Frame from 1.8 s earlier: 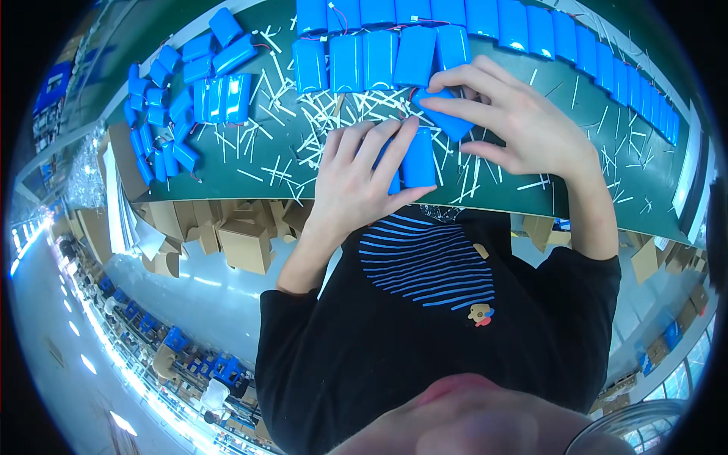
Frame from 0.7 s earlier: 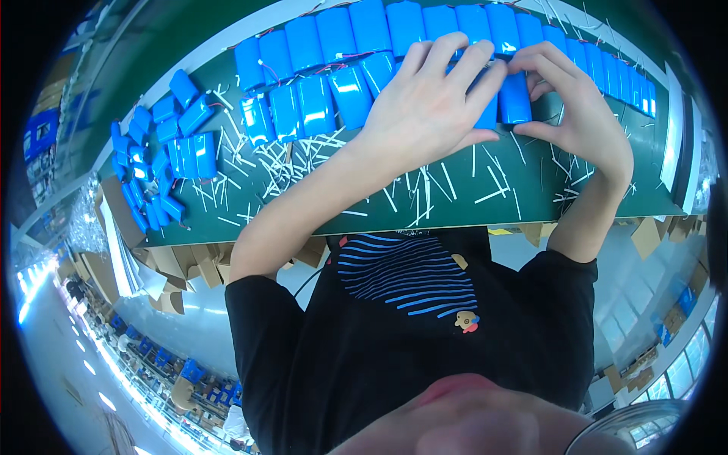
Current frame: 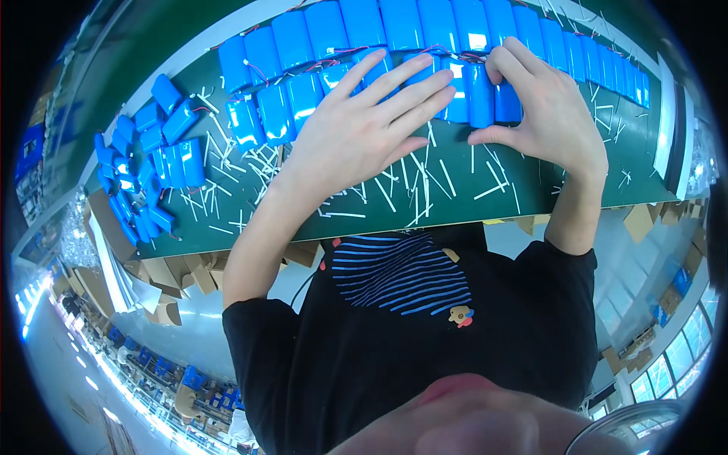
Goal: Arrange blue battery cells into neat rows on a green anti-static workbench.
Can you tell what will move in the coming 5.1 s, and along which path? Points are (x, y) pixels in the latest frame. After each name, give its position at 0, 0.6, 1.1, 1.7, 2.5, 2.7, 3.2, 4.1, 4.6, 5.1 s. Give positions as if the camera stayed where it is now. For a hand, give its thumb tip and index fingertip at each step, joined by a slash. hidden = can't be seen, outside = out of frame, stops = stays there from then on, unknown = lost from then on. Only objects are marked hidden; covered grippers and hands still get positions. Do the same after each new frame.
blue battery cell: (507, 101) (508, 102) (483, 78) (460, 79) hidden hidden hidden hidden hidden hidden
bunch of blue battery cells: (453, 93) (460, 87) (401, 81) (401, 81) (401, 81) (401, 81) hidden hidden hidden hidden
bunch of three blue battery cells: (179, 165) (179, 165) (179, 165) (179, 165) (187, 157) (190, 158) (183, 180) (189, 157) (197, 159) (203, 202)
left hand: (423, 143)/(450, 89) (451, 119)/(464, 73) (427, 113)/(424, 49) (383, 129)/(367, 38) (211, 146)/(166, 141) (214, 144)/(170, 140) (164, 229)/(146, 219) (226, 119)/(171, 149) (232, 133)/(174, 147) (233, 196)/(177, 203)
right hand: (464, 136)/(493, 84) (463, 104)/(502, 89) (463, 98)/(497, 95) (443, 61)/(429, 6) (460, 49)/(437, 10) (460, 48)/(438, 10) (222, 181)/(166, 179) (182, 146)/(180, 142) (183, 142)/(181, 140) (216, 165)/(208, 147)

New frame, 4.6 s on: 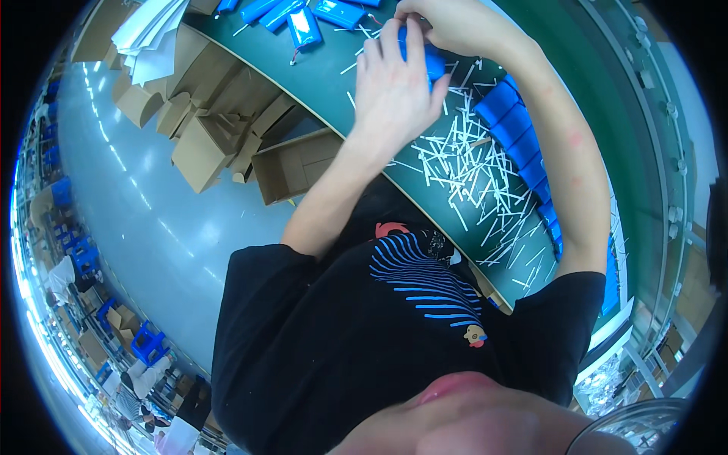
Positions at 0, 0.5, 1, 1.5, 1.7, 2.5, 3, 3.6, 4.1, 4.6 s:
bunch of three blue battery cells: (421, 55) (380, 75) stops
blue battery cell: (427, 16) (427, 16) (427, 16) (463, 41) (463, 42) (443, 54) (443, 54) (443, 54) (446, 53) (438, 33)
blue battery cell: hidden hidden hidden (424, 12) (431, 18) (423, 37) (423, 37) (423, 37) (423, 37) (415, 25)
blue battery cell: (465, 7) (465, 7) (465, 7) (465, 7) (465, 7) (465, 7) (499, 32) (489, 52) (477, 62) (474, 43)
blue battery cell: hidden hidden hidden hidden hidden outside (426, 7) (403, 1) (400, 23) (392, 17)
left hand: (442, 76)/(416, 23) (375, 100)/(354, 42) (395, 107)/(376, 45) (422, 57)/(416, 11) (419, 38)/(431, 16) (408, 9)/outside (407, 9)/(435, 6) (388, 24)/outside (400, 45)/(421, 13) (422, 108)/(395, 52)
right hand: (410, 27)/(406, 22) (417, 75)/(418, 56) (428, 72)/(427, 56) (466, 51)/(465, 29) (471, 52)/(466, 28) (479, 32)/(478, 13) (485, 43)/(493, 32) (471, 65)/(479, 38) (434, 48)/(461, 10) (396, 34)/outside

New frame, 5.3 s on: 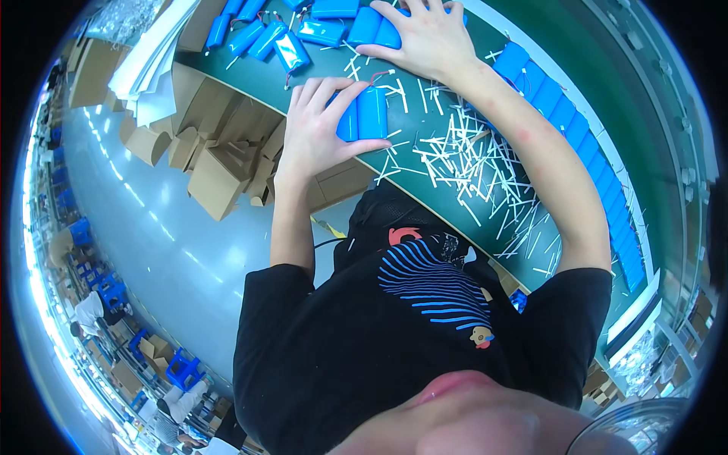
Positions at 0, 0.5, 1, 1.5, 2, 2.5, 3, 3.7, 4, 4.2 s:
bunch of three blue battery cells: (350, 115) (349, 113) (341, 108) (557, 228) (589, 247) (586, 247) (586, 247) (589, 255) (595, 256) (595, 256)
blue battery cell: (412, 28) (415, 30) (430, 36) (607, 271) (607, 276) stops
blue battery cell: (388, 31) (387, 26) (409, 29) (598, 260) (598, 265) (599, 265) (599, 265) (599, 265) hidden hidden
blue battery cell: (447, 16) (453, 24) (573, 165) (612, 279) (613, 283) hidden hidden (619, 284) stops
blue battery cell: (364, 27) (365, 22) (393, 20) (600, 255) (598, 262) (600, 265) (600, 265) hidden hidden hidden
left hand: (388, 144)/(368, 86) (384, 140)/(364, 83) (364, 134)/(351, 81) (540, 259)/(577, 217) (579, 267)/(601, 236) (583, 273)/(616, 253) (573, 253)/(611, 235) (566, 233)/(596, 216) (570, 238)/(601, 221) (567, 229)/(599, 209)
right hand: (364, 51)/(382, 20) (364, 38)/outside (403, 60)/(445, 5) (582, 264)/(618, 249) (581, 271)/(610, 250) (583, 275)/(613, 255) (582, 272)/(620, 254) (565, 250)/(591, 225) (566, 244)/(603, 220) (566, 247)/(604, 218)

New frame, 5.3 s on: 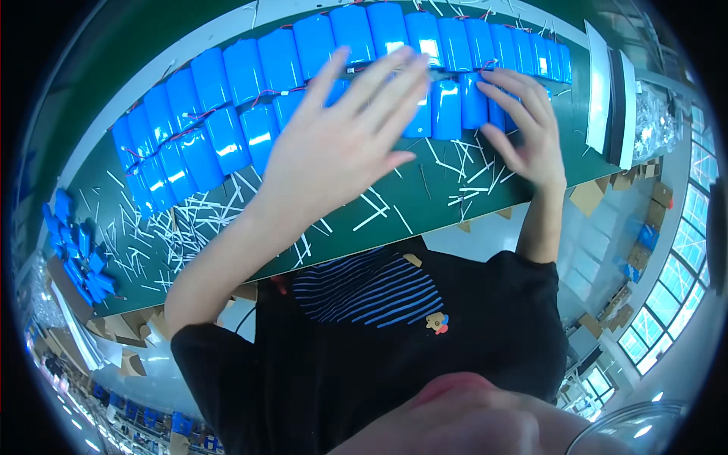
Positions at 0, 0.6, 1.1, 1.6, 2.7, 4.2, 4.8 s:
blue battery cell: hidden hidden hidden hidden (79, 267) (97, 243) (99, 253)
left hand: (408, 147)/(419, 80) (439, 128)/(459, 85) (441, 133)/(459, 66) (428, 131)/(433, 48) (227, 111)/(209, 91) (129, 264)/(112, 260) (129, 267)/(99, 258)
right hand: (479, 119)/(475, 73) (469, 122)/(469, 78) (485, 125)/(509, 64) (502, 104)/(517, 55) (582, 79)/(580, 60) (105, 226)/(94, 230) (109, 241)/(95, 246)

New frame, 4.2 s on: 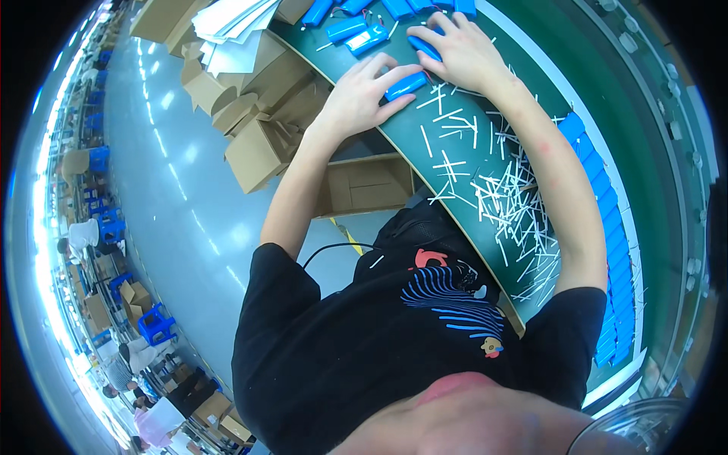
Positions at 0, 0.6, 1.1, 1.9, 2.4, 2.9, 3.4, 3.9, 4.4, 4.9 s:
bunch of three blue battery cells: (403, 84) (375, 56) (392, 70) (391, 68) (391, 68) (394, 67) (372, 52) (397, 67) (403, 68) (405, 78)
blue battery cell: (424, 47) (426, 54) (428, 47) (455, 89) (471, 84) (455, 88) (610, 285) (599, 363) (601, 356) (602, 356)
blue battery cell: (464, 6) (464, 6) (464, 6) (484, 56) (494, 89) (474, 95) (608, 307) (598, 373) (604, 363) (605, 364)
left hand: (413, 94)/(407, 66) (382, 83)/(388, 40) (395, 93)/(400, 53) (443, 104)/(464, 62) (475, 115)/(483, 66) (392, 90)/(396, 47) (371, 65)/(380, 34) (395, 76)/(405, 46) (405, 80)/(416, 50) (410, 90)/(422, 57)
right hand: (422, 49)/(412, 31) (421, 60)/(408, 38) (414, 52)/(415, 29) (473, 70)/(471, 50) (479, 102)/(471, 66) (440, 100)/(449, 59) (577, 286)/(622, 262) (586, 360)/(609, 355) (607, 342)/(623, 338) (614, 355)/(626, 344)

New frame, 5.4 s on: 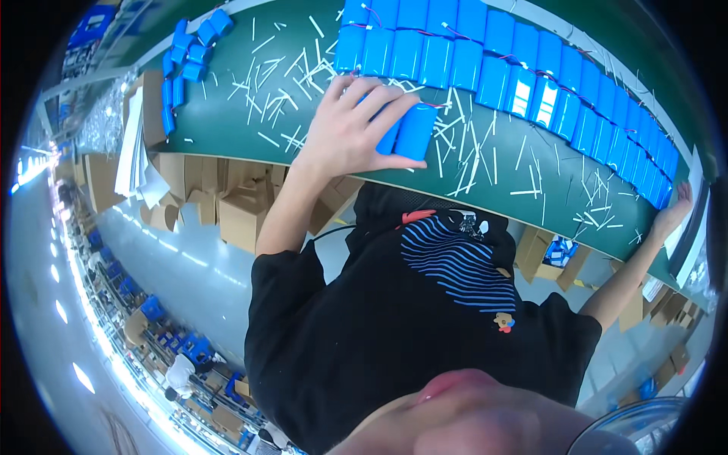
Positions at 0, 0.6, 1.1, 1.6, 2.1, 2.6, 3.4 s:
bunch of three blue battery cells: (390, 127) (385, 112) (379, 106) stops
blue battery cell: (193, 72) (193, 72) (193, 72) (202, 77) (213, 75) (215, 74) (215, 94)
blue battery cell: (177, 91) (177, 91) (177, 91) (177, 97) (177, 103) (177, 109) (183, 111)
left hand: (413, 158)/(411, 97) (420, 143)/(424, 78) (329, 68)/(317, 33) (208, 83)/(191, 70) (220, 74)/(200, 59) (222, 76)/(207, 68) (190, 118)/(176, 106)
right hand: (683, 196)/(686, 182) (681, 200)/(680, 188) stops

